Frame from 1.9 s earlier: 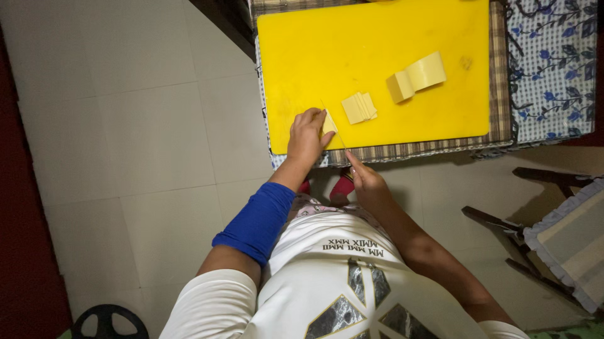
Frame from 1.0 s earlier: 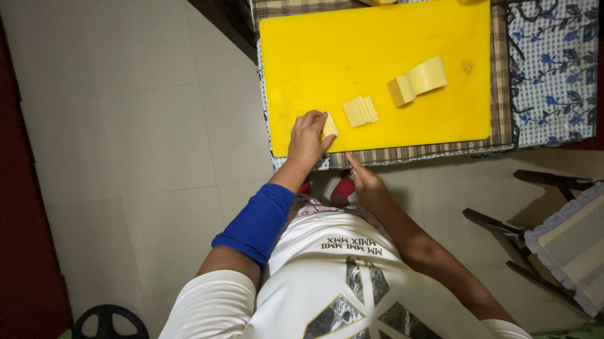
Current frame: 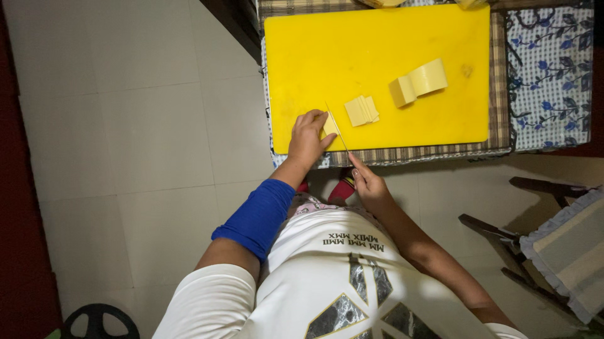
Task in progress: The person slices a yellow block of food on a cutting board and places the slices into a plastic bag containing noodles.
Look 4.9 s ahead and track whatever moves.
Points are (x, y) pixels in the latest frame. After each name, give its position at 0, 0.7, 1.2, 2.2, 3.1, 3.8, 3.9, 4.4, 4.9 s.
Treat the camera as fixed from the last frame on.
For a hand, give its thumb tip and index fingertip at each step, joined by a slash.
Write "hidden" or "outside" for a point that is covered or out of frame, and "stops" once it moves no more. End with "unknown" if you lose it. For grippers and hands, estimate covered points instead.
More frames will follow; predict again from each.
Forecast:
left hand: (333, 136)/(326, 113) (334, 138)/(327, 114) (333, 138)/(327, 115) (331, 136)/(326, 116) (329, 133)/(326, 116) (329, 134)/(326, 116) (330, 134)/(327, 116) (327, 130)/(322, 114) (322, 110)/(330, 105)
right hand: (353, 175)/(351, 157) (352, 176)/(349, 159) (354, 176)/(350, 158) (352, 175)/(348, 158) (354, 174)/(352, 157) (354, 176)/(350, 159) (353, 175)/(350, 157) (360, 168)/(353, 151) (374, 164)/(359, 148)

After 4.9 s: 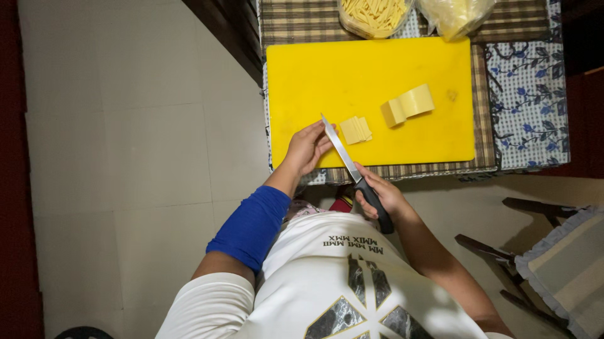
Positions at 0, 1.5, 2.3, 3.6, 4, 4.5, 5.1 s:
black-handled kitchen knife: (353, 170) (363, 173) (387, 191) (366, 195) (364, 191) (372, 190) (383, 193)
bunch of thin cheese strips: (332, 128) (322, 145) hidden hidden hidden (337, 141) (355, 15)
left hand: (320, 127)/(327, 123) (318, 131)/(319, 126) (324, 145)/(328, 142) (329, 146)/(329, 147) (331, 146)/(332, 146) (329, 139)/(335, 137) (361, 12)/(357, 13)
right hand: (369, 178)/(355, 163) (378, 181)/(364, 165) (396, 211)/(392, 191) (377, 226)/(373, 207) (372, 219)/(368, 201) (379, 223)/(379, 203) (383, 227)/(385, 206)

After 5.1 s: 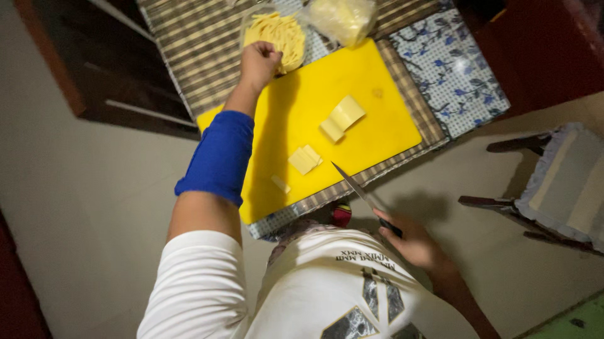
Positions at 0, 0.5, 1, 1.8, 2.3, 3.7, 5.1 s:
black-handled kitchen knife: (368, 200) (384, 206) (339, 193) (315, 202) stops
pale yellow cheese slice: (280, 184) (280, 184) (280, 184) (278, 190) (280, 185) (268, 190) (263, 197)
left hand: (280, 54)/(277, 56) (274, 43)/(267, 41) (258, 167)/(249, 159) (298, 194)/(286, 179) stops
right hand: (381, 231)/(375, 211) (400, 241)/(397, 218) (359, 212)/(344, 191) (332, 222)/(320, 206) stops

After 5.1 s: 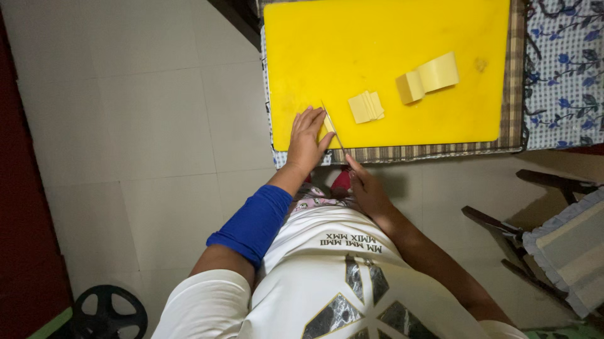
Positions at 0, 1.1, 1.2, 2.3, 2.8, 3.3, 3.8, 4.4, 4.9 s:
black-handled kitchen knife: (343, 151) (345, 152) (345, 151) (345, 151) (342, 151) (343, 154) (356, 157) (382, 152) (392, 145)
left hand: (331, 135)/(324, 113) (331, 133)/(324, 110) (331, 133)/(324, 110) (330, 134)/(322, 111) (330, 134)/(322, 112) (330, 134)/(321, 112) (322, 107)/(321, 96) (353, 103)/(361, 95) (365, 95)/(370, 90)
right hand: (350, 174)/(346, 154) (352, 177)/(347, 157) (352, 176)/(348, 157) (353, 173)/(350, 155) (349, 173)/(345, 155) (350, 174)/(345, 157) (376, 174)/(362, 154) (403, 165)/(386, 144) (414, 160)/(397, 139)

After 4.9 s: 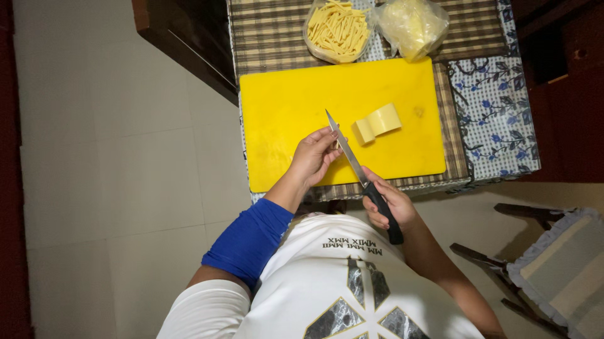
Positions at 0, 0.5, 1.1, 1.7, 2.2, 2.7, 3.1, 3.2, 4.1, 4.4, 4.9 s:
black-handled kitchen knife: (360, 173) (365, 172) (363, 173) (387, 175) (417, 197) (358, 183) (323, 190) stops
pale yellow cheese slice: hidden (294, 158) (294, 158) (294, 158) (294, 158) (294, 158) (294, 158) (294, 158) (304, 155) (309, 153) (316, 150)
left hand: (333, 134)/(337, 130) (335, 135)/(338, 130) (335, 135)/(339, 128) (328, 131)/(334, 126) (319, 29)/(307, 23) (286, 128)/(280, 117) (301, 180)/(290, 158) (303, 179)/(292, 157) (308, 178)/(299, 155) stops
right hand: (379, 184)/(364, 168) (382, 183)/(366, 166) (382, 182)/(366, 167) (402, 184)/(388, 165) (435, 212)/(419, 193) (366, 199)/(361, 179) (332, 210)/(326, 193) stops

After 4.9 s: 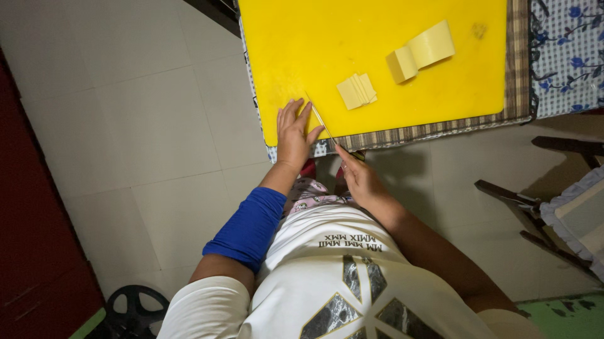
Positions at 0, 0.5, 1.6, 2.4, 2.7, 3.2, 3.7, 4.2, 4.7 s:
black-handled kitchen knife: (335, 143) (334, 142) (361, 145) (380, 144) (402, 150) (446, 162) (386, 155) (379, 159) (368, 152)
pale yellow cheese slice: (317, 115) (315, 116) (322, 143) (323, 139) (325, 118) hidden hidden hidden hidden
left hand: (321, 128)/(309, 104) (321, 128)/(308, 104) (328, 101)/(334, 90) (329, 96)/(339, 89) (320, 85)/(331, 86) outside (320, 120)/(308, 95) (324, 117)/(317, 100) (314, 120)/(309, 114)
right hand: (344, 166)/(338, 146) (344, 164)/(338, 146) (374, 168)/(364, 145) (401, 155)/(384, 134) (420, 160)/(405, 137) (466, 176)/(452, 149) (399, 166)/(389, 144) (389, 174)/(382, 153) (377, 175)/(372, 153)

